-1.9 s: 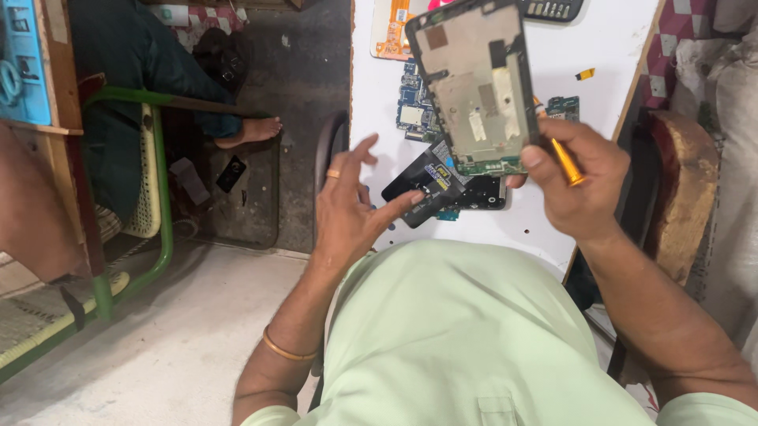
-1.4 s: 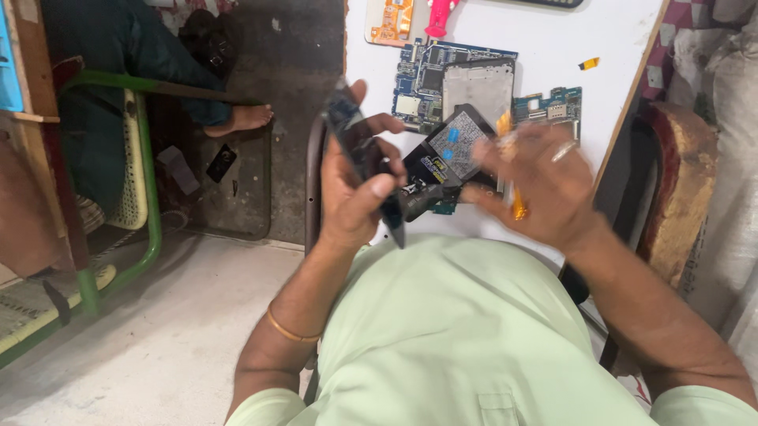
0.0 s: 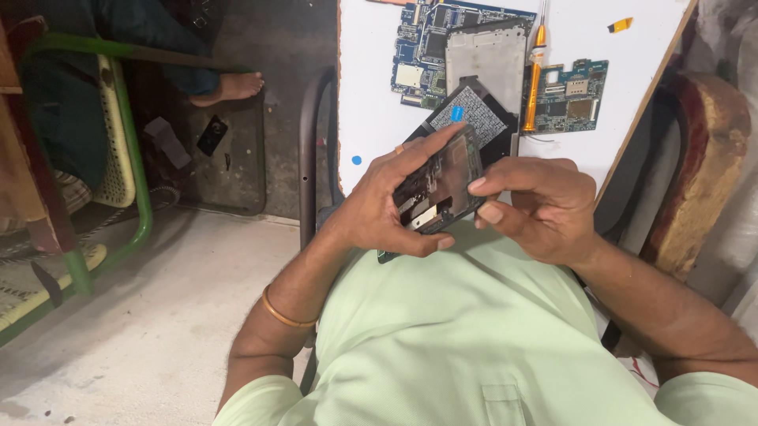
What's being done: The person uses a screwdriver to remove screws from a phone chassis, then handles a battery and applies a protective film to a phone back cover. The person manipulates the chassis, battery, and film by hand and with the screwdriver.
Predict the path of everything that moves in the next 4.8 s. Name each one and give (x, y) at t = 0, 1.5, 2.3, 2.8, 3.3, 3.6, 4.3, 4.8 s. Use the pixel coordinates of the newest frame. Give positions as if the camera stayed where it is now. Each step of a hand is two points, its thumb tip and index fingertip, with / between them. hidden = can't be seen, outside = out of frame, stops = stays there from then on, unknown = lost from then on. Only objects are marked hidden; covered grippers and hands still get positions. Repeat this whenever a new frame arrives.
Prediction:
phone chassis with cracked screen: (436, 189) (425, 164) (441, 144) (392, 103) (397, 107) (395, 110) (430, 198) (452, 208)
left hand: (440, 243)/(454, 129) (381, 122)/(483, 156) (396, 103)/(486, 127) (344, 89)/(428, 48) (370, 107)/(441, 58) (378, 107)/(435, 51) (407, 233)/(396, 131) (470, 243)/(483, 168)
right hand: (487, 204)/(478, 185) (524, 140)/(502, 124) (532, 131)/(519, 104) (469, 194)/(465, 185) (486, 182)/(482, 174) (492, 169)/(487, 163) (500, 198)/(510, 186) (499, 186)/(512, 180)

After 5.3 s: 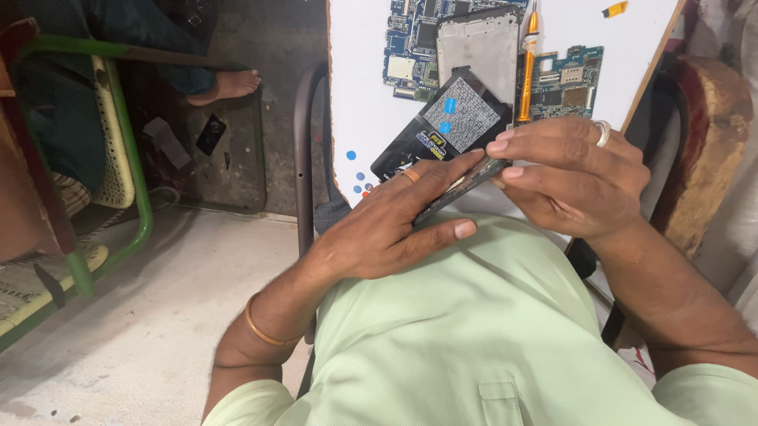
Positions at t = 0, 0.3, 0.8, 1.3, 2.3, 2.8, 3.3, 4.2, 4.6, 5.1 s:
phone chassis with cracked screen: (448, 195) (446, 187) (435, 155) (435, 153) (456, 175) (449, 187) (441, 191) (453, 92) (439, 132) (424, 124)
left hand: (471, 230)/(475, 152) (475, 227)/(464, 139) (460, 196)/(432, 106) (451, 194)/(431, 108) (462, 205)/(470, 134) (429, 197)/(438, 130) (423, 190)/(443, 142) (429, 160)/(335, 39) (461, 102)/(401, 17) (439, 108)/(387, 21)
right hand: (487, 173)/(505, 168) (489, 177)/(507, 169) (502, 168)/(513, 118) (500, 171)/(512, 118) (520, 143)/(493, 166) (524, 183)/(487, 167) (516, 167)/(483, 195) (497, 167)/(490, 149) (439, 237)/(467, 171) (445, 215)/(451, 168)

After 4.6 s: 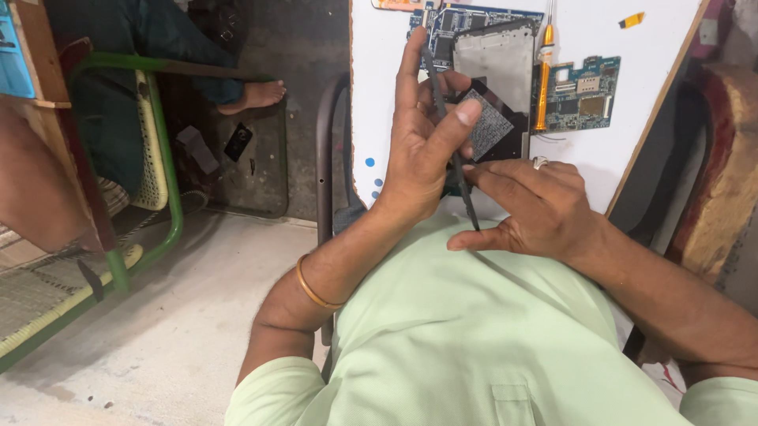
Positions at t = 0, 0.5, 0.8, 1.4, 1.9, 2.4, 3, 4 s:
phone chassis with cracked screen: (450, 140) (437, 132) (431, 134) (468, 148) (479, 155) (487, 161) (488, 168) (485, 162)
left hand: (472, 111)/(416, 32) (450, 116)/(402, 35) (447, 116)/(392, 33) (497, 137)/(449, 55) (497, 132)/(475, 70) (514, 135)/(505, 72) (519, 159)/(518, 90) (492, 125)/(501, 63)
right hand: (449, 242)/(477, 178) (455, 221)/(462, 175) (452, 220)/(461, 175) (480, 189)/(494, 178) (499, 194)/(492, 173) (531, 167)/(521, 170) (563, 164)/(515, 165) (564, 123)/(518, 150)

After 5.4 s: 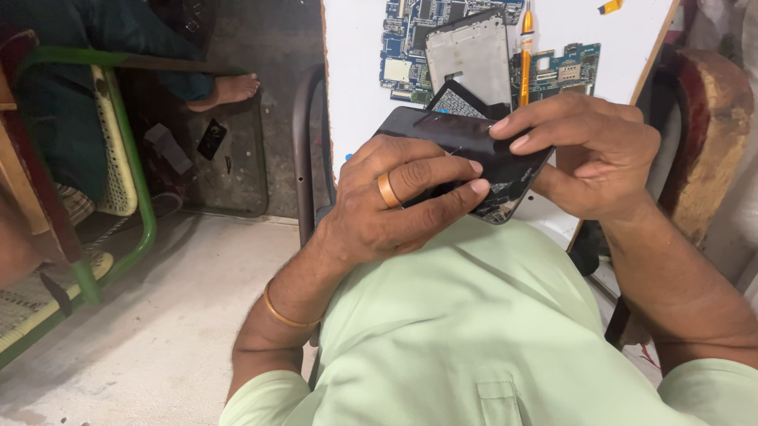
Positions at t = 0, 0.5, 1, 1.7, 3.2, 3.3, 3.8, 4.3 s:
phone chassis with cracked screen: (462, 160) (478, 177) (452, 139) (454, 135) (454, 132) (454, 131) (453, 134) (441, 151)
left hand: (483, 198)/(488, 193) (465, 242)/(475, 122) (463, 202)/(431, 90) (468, 200)/(432, 88) (468, 186)/(415, 90) (469, 185)/(415, 92) (481, 198)/(424, 88) (484, 194)/(436, 85)
right hand: (512, 169)/(523, 143) (540, 165)/(538, 135) (528, 174)/(522, 108) (531, 166)/(525, 97) (523, 157)/(515, 101) (523, 157)/(515, 101) (520, 152)/(515, 99) (501, 175)/(501, 153)

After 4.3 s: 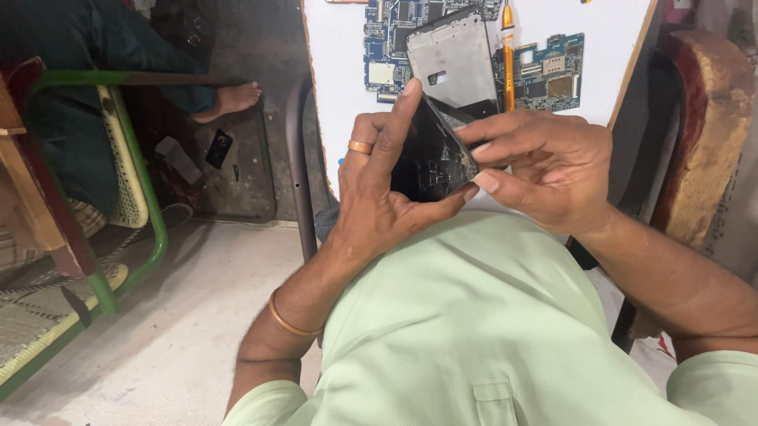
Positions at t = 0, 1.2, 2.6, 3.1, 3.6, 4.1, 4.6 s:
phone chassis with cracked screen: (426, 154) (425, 153) (443, 166) (396, 107) (403, 109) (400, 104) (407, 110)
left hand: (474, 194)/(414, 89) (472, 191)/(415, 96) (463, 142)/(426, 73) (373, 65)/(336, 25) (374, 68)/(332, 28) (370, 72)/(316, 38) (377, 75)/(336, 35)
right hand: (487, 174)/(485, 152) (491, 173)/(490, 159) (494, 141)/(506, 134) (468, 191)/(454, 145) (473, 179)/(470, 159) (476, 173)/(480, 159) (470, 175)/(474, 142)

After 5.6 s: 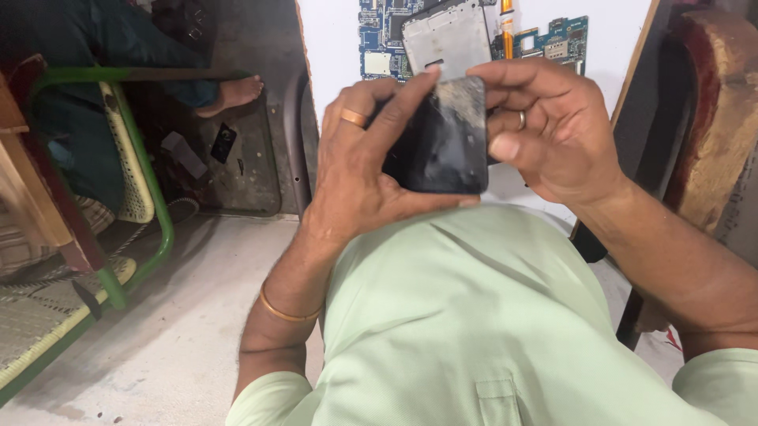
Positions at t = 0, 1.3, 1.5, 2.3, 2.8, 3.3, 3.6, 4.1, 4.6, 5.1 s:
phone chassis with cracked screen: (434, 140) (421, 129) (427, 132) (371, 117) (380, 114) (404, 103) (419, 126) (413, 115) (460, 163) (446, 165)
left hand: (470, 206)/(432, 73) (468, 195)/(404, 70) (475, 203)/(424, 83) (277, 92)/(400, 64) (343, 99)/(392, 64) (346, 104)/(338, 85) (373, 144)/(356, 121) (358, 130)/(368, 120) (427, 185)/(424, 154) (467, 231)/(454, 108)
right hand: (498, 141)/(484, 87) (483, 167)/(471, 97) (478, 161)/(478, 96) (456, 177)/(468, 135) (435, 192)/(440, 173) (492, 128)/(503, 114) (518, 97)/(521, 83) (534, 98)/(500, 48) (500, 194)/(500, 108) (482, 211)/(473, 144)

